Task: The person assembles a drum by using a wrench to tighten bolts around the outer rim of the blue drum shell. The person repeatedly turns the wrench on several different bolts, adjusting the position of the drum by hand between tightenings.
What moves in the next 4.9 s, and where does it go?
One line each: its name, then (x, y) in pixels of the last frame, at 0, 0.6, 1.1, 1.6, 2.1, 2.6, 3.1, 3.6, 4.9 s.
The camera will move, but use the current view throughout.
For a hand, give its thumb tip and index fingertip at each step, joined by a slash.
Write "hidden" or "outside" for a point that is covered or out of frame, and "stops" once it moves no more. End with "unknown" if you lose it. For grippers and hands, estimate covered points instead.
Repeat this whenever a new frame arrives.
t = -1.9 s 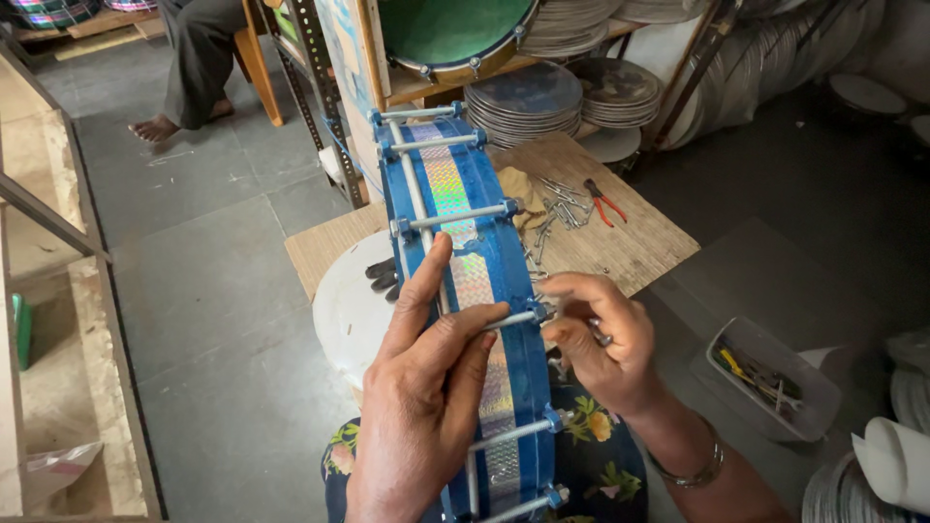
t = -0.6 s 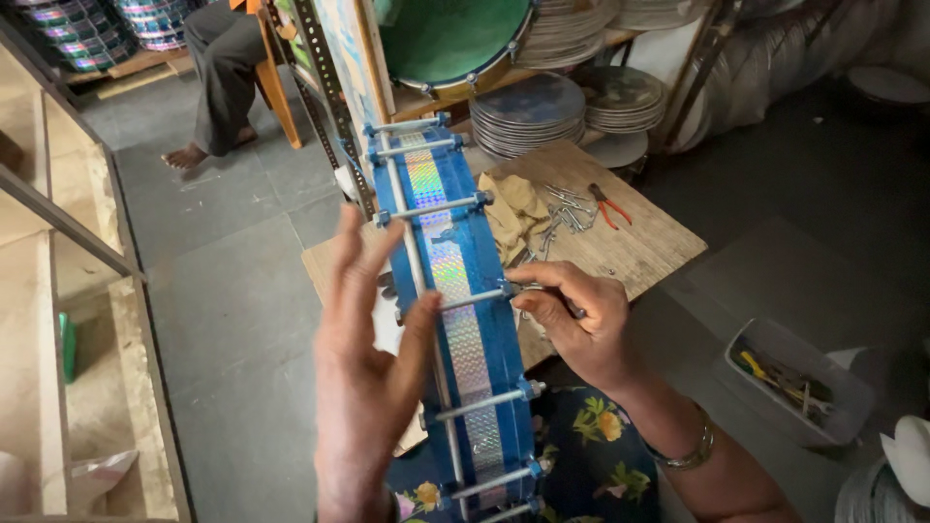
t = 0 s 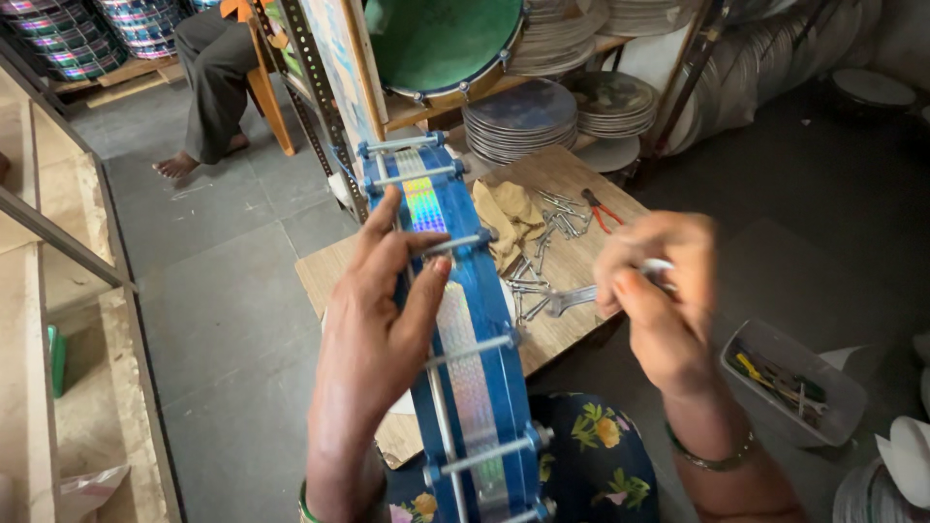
blue drum with holographic stripe: (458, 327) (446, 347) (449, 344) (446, 359) (433, 336) (416, 298) (416, 316) (409, 325) (431, 313)
silver open-ended wrench: (610, 288) (625, 379) (602, 385) (577, 286) (562, 310) (548, 332) (535, 353) outside (585, 496)
left hand: (439, 265)/(440, 252) (449, 378)/(461, 336) (450, 378)/(466, 336) (398, 331)/(336, 244) (391, 215)/(395, 173) (407, 314)/(362, 221) (433, 374)/(350, 297) (418, 396)/(348, 331) (434, 425)/(407, 363)
right hand: (622, 275)/(629, 249) (665, 398)/(701, 382) (628, 394)/(643, 392) (556, 216)/(524, 220) (418, 199)/(418, 210) (437, 308)/(426, 295) (517, 326)/(496, 300) (520, 511)/(506, 515) outside

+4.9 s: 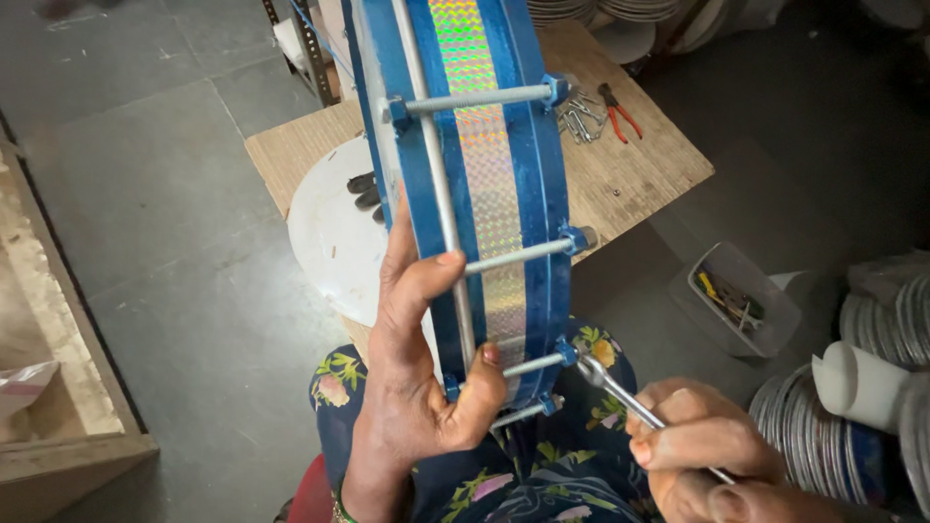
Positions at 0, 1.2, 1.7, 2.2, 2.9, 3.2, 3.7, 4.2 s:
blue drum with holographic stripe: (477, 196) (463, 198) (469, 201) (467, 201) (462, 200) (462, 200) (455, 202) (455, 206)
silver open-ended wrench: (654, 421) (637, 413) (574, 293) (649, 414) (668, 365) (639, 389) (652, 289) (589, 295)
left hand: (472, 343)/(451, 264) (456, 355)/(437, 280) (462, 352)/(443, 277) (459, 354)/(440, 282) (456, 359)/(440, 286) (454, 359)/(431, 286) (453, 362)/(428, 293) (452, 362)/(428, 293)
right hand: (658, 470)/(695, 476) (668, 461)/(666, 443) (587, 192)/(549, 186) (663, 432)/(653, 411) (749, 390)/(694, 354) (678, 392)/(661, 349) (705, 264)/(673, 215) (608, 243)/(584, 206)

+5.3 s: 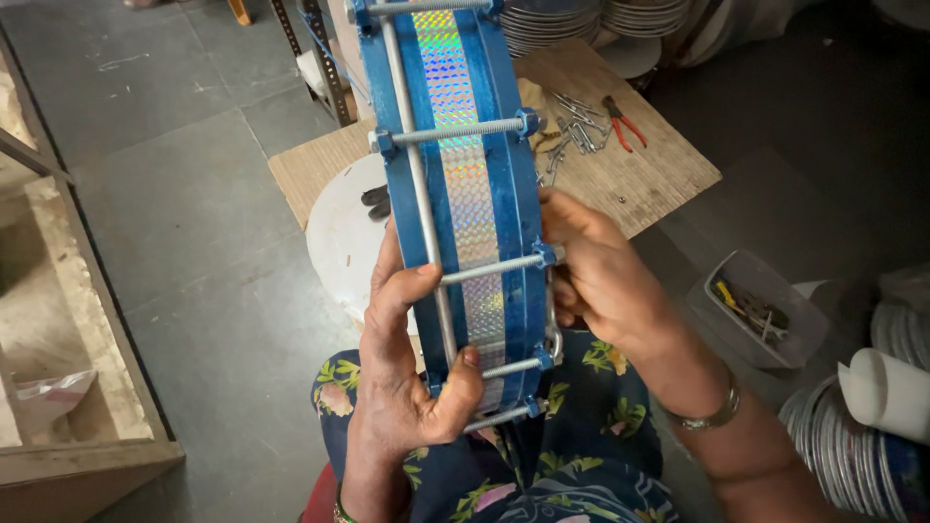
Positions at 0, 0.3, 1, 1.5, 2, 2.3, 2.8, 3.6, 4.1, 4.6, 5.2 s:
blue drum with holographic stripe: (462, 203) (461, 201) (462, 208) (464, 210) (468, 208) (469, 211) stops
silver open-ended wrench: (552, 298) (659, 367) (614, 329) (673, 350) (560, 313) (648, 294) (626, 372) (645, 419) (565, 302) (651, 414) (631, 414)
left hand: (455, 353)/(428, 269) (455, 353)/(425, 276) (455, 360)/(429, 278) (456, 360)/(427, 280) (460, 360)/(431, 278) (458, 365)/(435, 280) (460, 362)/(434, 281) (461, 368)/(441, 280) (466, 370)/(444, 282) (462, 367)/(433, 286) (462, 370)/(434, 289)
right hand: (546, 207)/(512, 196) (697, 365)/(687, 342) (624, 289)/(619, 239) (741, 352)/(718, 307) (540, 256)/(511, 209) (713, 246)/(679, 243) (613, 333)/(628, 314) (598, 440)/(654, 450) (561, 224)/(545, 212) (602, 424)/(627, 421) (609, 438)/(635, 442)

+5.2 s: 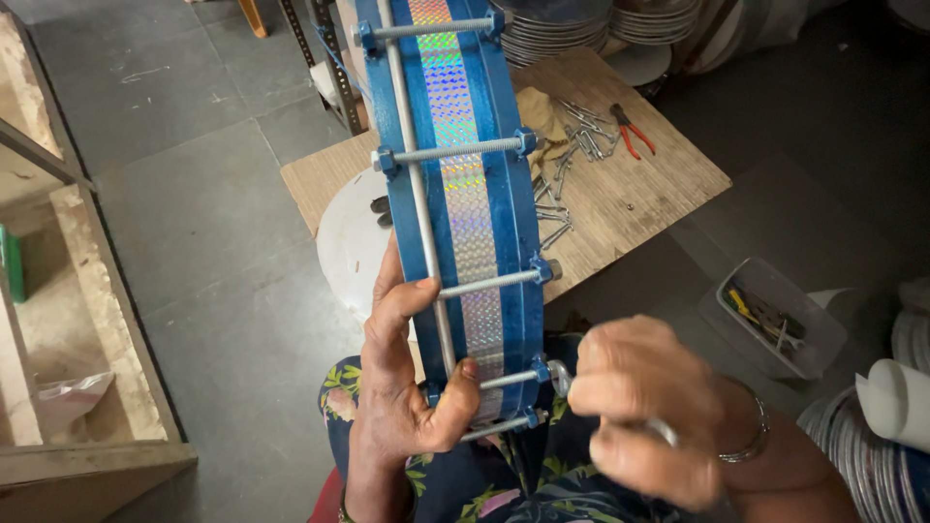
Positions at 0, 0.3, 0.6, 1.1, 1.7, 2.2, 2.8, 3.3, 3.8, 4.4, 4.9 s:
blue drum with holographic stripe: (462, 215) (457, 213) (463, 210) (455, 209) (461, 209) (457, 203) (458, 211) (461, 196) (466, 197) (458, 198) (457, 196)
silver open-ended wrench: (613, 407) (547, 322) (550, 360) (578, 409) (545, 318) (592, 415) (540, 326) (601, 404) (541, 314) (559, 313) (606, 342)
left hand: (454, 364)/(424, 284) (453, 361)/(422, 278) (456, 360)/(426, 271) (449, 346)/(414, 260) (456, 351)/(422, 267) (446, 335)/(411, 247) (451, 354)/(413, 266) (447, 320)/(403, 234) (458, 337)/(422, 250) (451, 323)/(409, 239) (449, 327)/(412, 237)
right hand: (592, 430)/(615, 433) (532, 255)/(501, 255) (516, 367)/(504, 338) (588, 469)/(582, 441) (504, 254)/(506, 227) (590, 456)/(598, 446) (532, 255)/(503, 246) (595, 453)/(617, 437) (481, 251)/(469, 213) (536, 316)/(528, 314) (547, 340)/(547, 314)

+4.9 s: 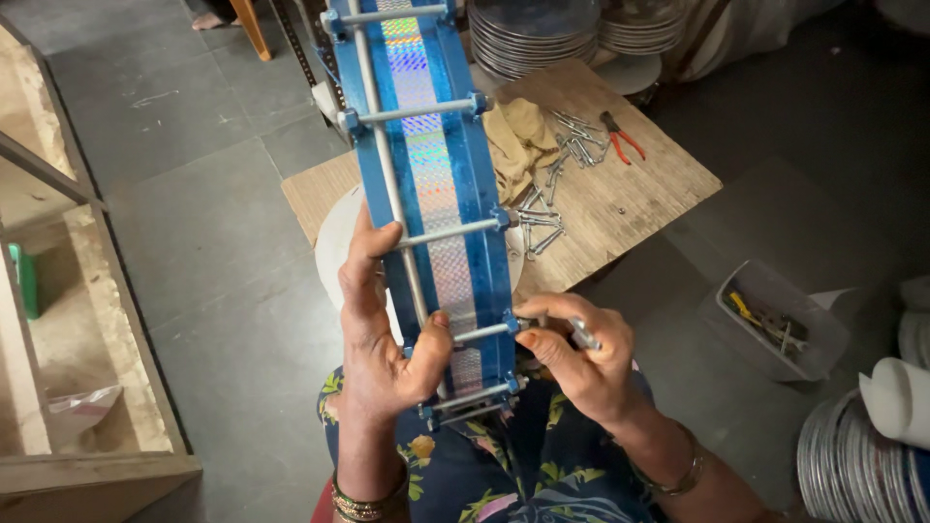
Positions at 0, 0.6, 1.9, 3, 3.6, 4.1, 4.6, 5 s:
blue drum with holographic stripe: (430, 196) (431, 198) (433, 205) (425, 223) (427, 219) (435, 224) (438, 229) (432, 224)
silver open-ended wrench: (578, 331) (568, 339) (578, 358) (590, 295) (629, 308) (661, 305) (619, 331) (536, 176)
left hand: (429, 319)/(389, 233) (432, 323)/(397, 228) (478, 343)/(457, 335) (446, 297)/(378, 214) (429, 289)/(378, 216) (433, 310)/(438, 275) (436, 342)/(471, 286) (426, 320)/(459, 270)
right hand: (523, 331)/(523, 306) (525, 338)/(529, 310) (533, 335)/(536, 305) (593, 283)/(574, 287) (668, 385)/(619, 280) (689, 300)/(636, 302) (609, 306)/(581, 301) (513, 149)/(496, 102)

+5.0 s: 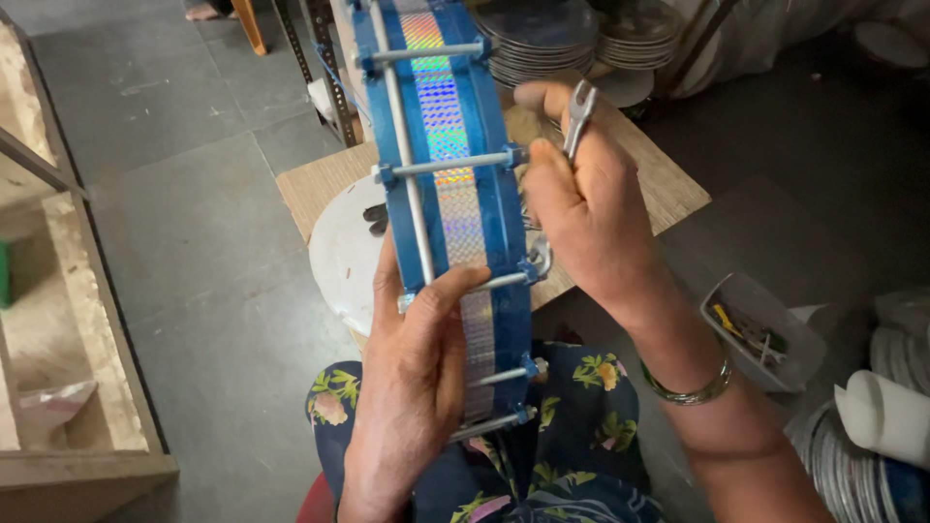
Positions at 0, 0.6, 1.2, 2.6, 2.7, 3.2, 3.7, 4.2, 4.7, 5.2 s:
silver open-ended wrench: (561, 177) (663, 302) (632, 267) (560, 177) (610, 176) (603, 316) (661, 208) (610, 322) (654, 228) (617, 297)
right hand: (539, 148)/(524, 99) (716, 290)/(744, 238) (631, 236)/(641, 222) (558, 104)/(548, 94) (648, 115)/(642, 95) (598, 335)/(638, 352) (711, 159)/(718, 132) (636, 351)/(659, 357) (718, 192)/(722, 170) (631, 276)/(653, 278)

